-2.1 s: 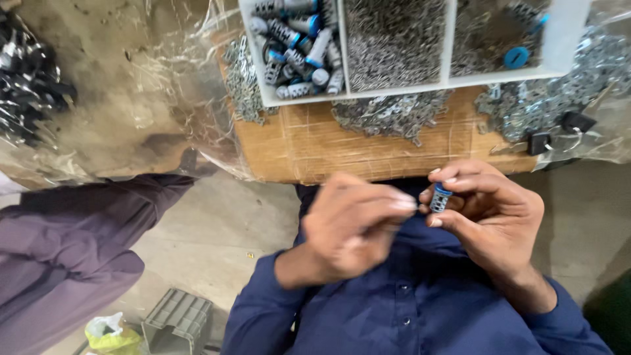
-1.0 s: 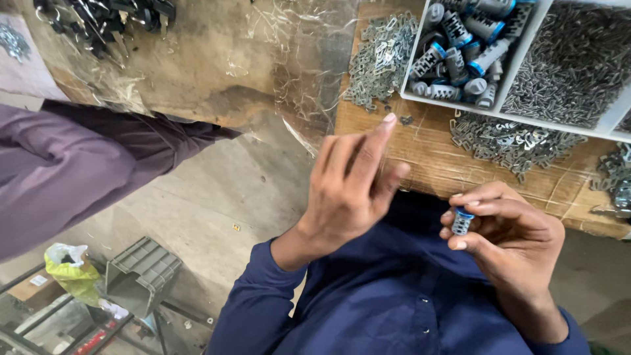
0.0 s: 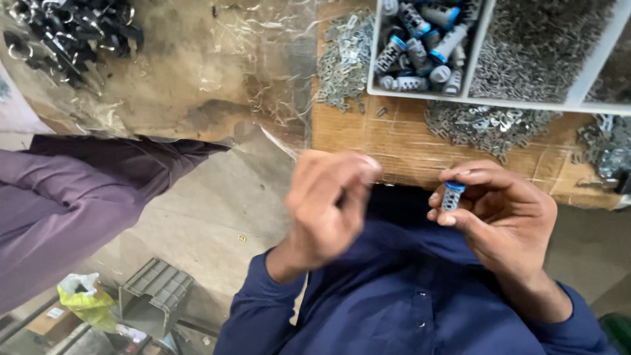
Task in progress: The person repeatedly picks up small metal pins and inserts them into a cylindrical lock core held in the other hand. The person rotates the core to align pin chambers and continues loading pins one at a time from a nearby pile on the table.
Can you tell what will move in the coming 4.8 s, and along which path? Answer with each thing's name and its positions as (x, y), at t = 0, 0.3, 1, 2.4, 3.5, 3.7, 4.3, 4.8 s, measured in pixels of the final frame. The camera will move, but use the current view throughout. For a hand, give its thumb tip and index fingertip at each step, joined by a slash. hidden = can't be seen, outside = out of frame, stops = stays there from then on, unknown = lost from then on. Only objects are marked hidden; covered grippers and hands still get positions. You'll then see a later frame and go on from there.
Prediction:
grey lock core with blue cap: (452, 196) (446, 197) (447, 203) (443, 222) (493, 214) (486, 246) (510, 224) (463, 217)
left hand: (381, 171)/(385, 164) (435, 197)/(438, 192) (399, 163)/(375, 120) (357, 178)/(371, 166) (491, 221)/(523, 222) (497, 244)/(508, 231) (486, 219)/(503, 215) (437, 233)/(476, 230)
right hand: (449, 216)/(462, 181) (444, 213)/(456, 185) (441, 221)/(452, 195) (439, 233)/(445, 204) (481, 233)/(507, 201) (470, 262)/(486, 235) (504, 239)/(530, 208) (459, 233)/(469, 204)

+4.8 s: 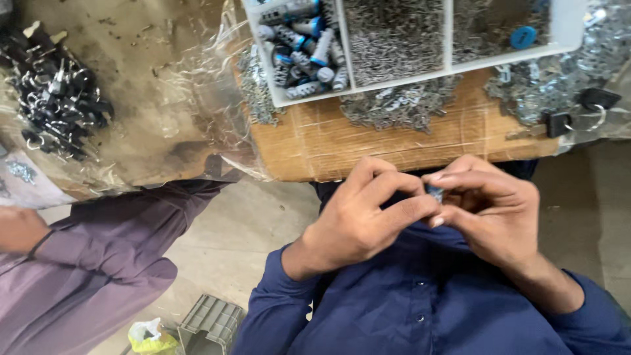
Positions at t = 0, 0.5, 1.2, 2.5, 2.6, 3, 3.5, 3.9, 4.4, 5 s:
grey lock core with blue cap: (435, 194) (490, 199) (449, 243) (405, 216) (403, 216) (383, 272) hidden hidden hidden hidden
grey lock core with blue cap: outside outside outside outside outside outside outside outside outside (452, 5)
pair of black-headed keys on a ring: (578, 113) (578, 113) (578, 113) (366, 243) (369, 243) (349, 279) hidden hidden hidden hidden
left hand: (402, 214)/(426, 204) (419, 169)/(419, 144) (449, 245)/(457, 222) (372, 228)/(379, 220) (369, 237)/(377, 224) (352, 296)/(375, 299) (394, 19)/(388, 18) (393, 14)/outside outside (422, 6)/outside
right hand: (435, 210)/(436, 181) (481, 213)/(494, 177) (454, 262)/(450, 234) (429, 208)/(418, 197) (425, 208)/(414, 198) (423, 268)/(407, 233) outside outside (442, 1)/outside (439, 25)/outside

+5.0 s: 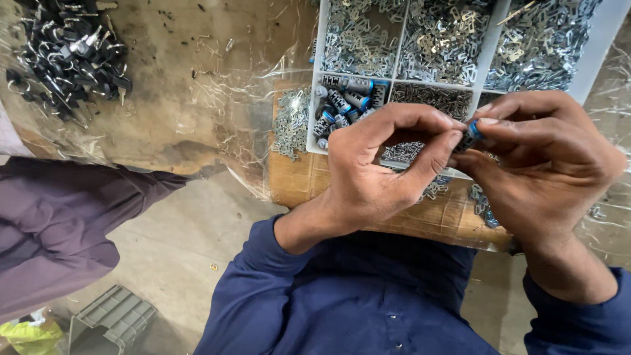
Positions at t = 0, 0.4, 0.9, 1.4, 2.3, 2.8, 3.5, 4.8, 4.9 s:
grey lock core with blue cap: (468, 136) (466, 138) (468, 140) (479, 120) (469, 131) (467, 134) (473, 129) (469, 144) (475, 143)
left hand: (451, 136)/(442, 127) (449, 144)/(437, 144) (449, 145)/(441, 134) (433, 130)/(428, 119) (453, 143)/(449, 127) (454, 139)/(448, 129) (456, 137)/(452, 126) (455, 150)/(445, 139) (454, 146)/(444, 134)
right hand: (455, 146)/(481, 126) (457, 147)/(482, 124) (457, 149)/(484, 131) (464, 136)/(493, 108) (461, 139)/(483, 121) (456, 145)/(482, 125) (466, 143)/(493, 115) (463, 159)/(493, 147) (462, 158)/(500, 142)

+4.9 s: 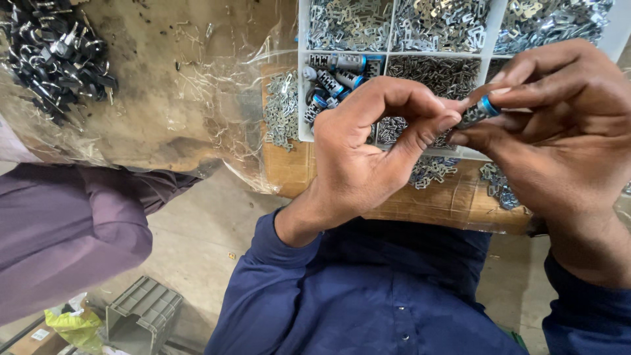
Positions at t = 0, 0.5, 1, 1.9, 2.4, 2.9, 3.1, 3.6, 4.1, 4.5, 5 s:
grey lock core with blue cap: (478, 111) (458, 134) (572, 267) outside (576, 234) (535, 262) (534, 264) (466, 255) (468, 255) (443, 254) (435, 270)
pair of black-headed keys on a ring: hidden hidden hidden (570, 204) (555, 226) stops
left hand: (452, 115)/(438, 103) (455, 126)/(428, 93) outside (516, 225)/(532, 211) (465, 209)/(488, 178) (489, 196)/(490, 187) (464, 209)/(485, 190) (413, 244)/(425, 233) (394, 228)/(417, 226) (418, 262)/(444, 260) (433, 274)/(434, 257)
right hand: (464, 129)/(507, 107) (455, 137)/(478, 109) (545, 275)/(589, 266) (597, 243)/outside (548, 249)/(601, 239) (516, 268)/(555, 258) (516, 270)/(556, 254) (458, 268)/(480, 247) (455, 270)/(477, 246) (436, 266)/(449, 241) (429, 281)/(441, 255)

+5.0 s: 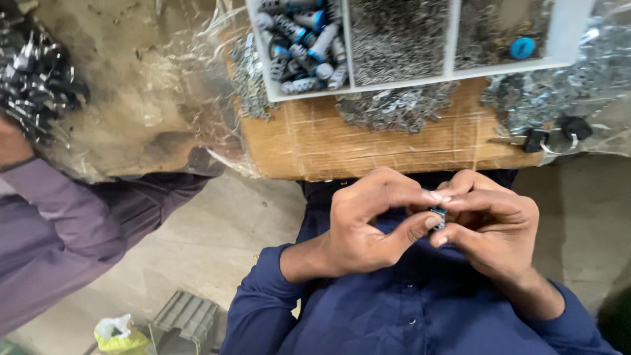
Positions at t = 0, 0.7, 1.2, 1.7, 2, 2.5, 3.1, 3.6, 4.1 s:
grey lock core with blue cap: (437, 218) (441, 202) (471, 217) (449, 202) (444, 229) (511, 210) (469, 196) (442, 208) (436, 202)
left hand: (433, 220)/(430, 200) (419, 214)/(441, 205) (418, 170)/(438, 147) (427, 210)/(449, 196) (429, 216)/(448, 199) (467, 163)/(495, 126) (450, 207)/(467, 197) (424, 222)/(454, 217) (408, 222)/(435, 216)
right hand: (434, 234)/(444, 204) (436, 223)/(446, 191) (465, 229)/(479, 199) (446, 217)/(459, 186) (446, 241)/(456, 215) (499, 227)/(519, 200) (463, 216)/(481, 184) (438, 224)/(448, 191) (430, 222)/(440, 191)

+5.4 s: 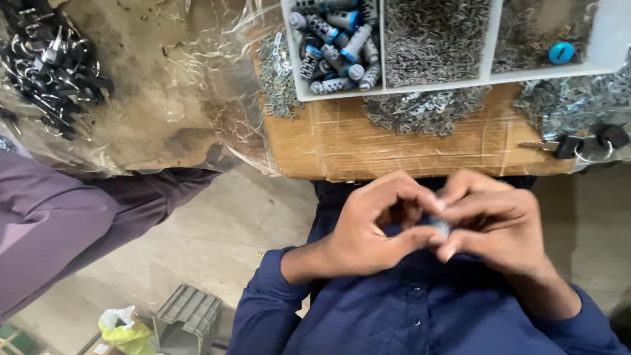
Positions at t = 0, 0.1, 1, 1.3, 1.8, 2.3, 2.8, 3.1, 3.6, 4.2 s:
grey lock core with blue cap: (437, 228) (457, 208) (469, 203) (463, 196) (451, 195) (455, 200) (519, 211) (518, 209) (514, 200) (486, 190)
left hand: (436, 235)/(434, 206) (437, 200)/(445, 182) (402, 182)/(415, 168) (387, 187)/(390, 183) (409, 205)/(415, 201) (427, 217)/(453, 210) (497, 121)/(503, 106) (515, 107)/(513, 93) (495, 169)/(506, 117) (457, 203)/(492, 198)
right hand: (438, 247)/(442, 216) (454, 229)/(462, 199) (460, 220)/(474, 190) (459, 216)/(471, 184) (449, 214)/(460, 178) (449, 218)/(459, 185) (511, 226)/(529, 199) (510, 227)/(528, 198) (504, 216)/(522, 189) (474, 210)/(490, 179)

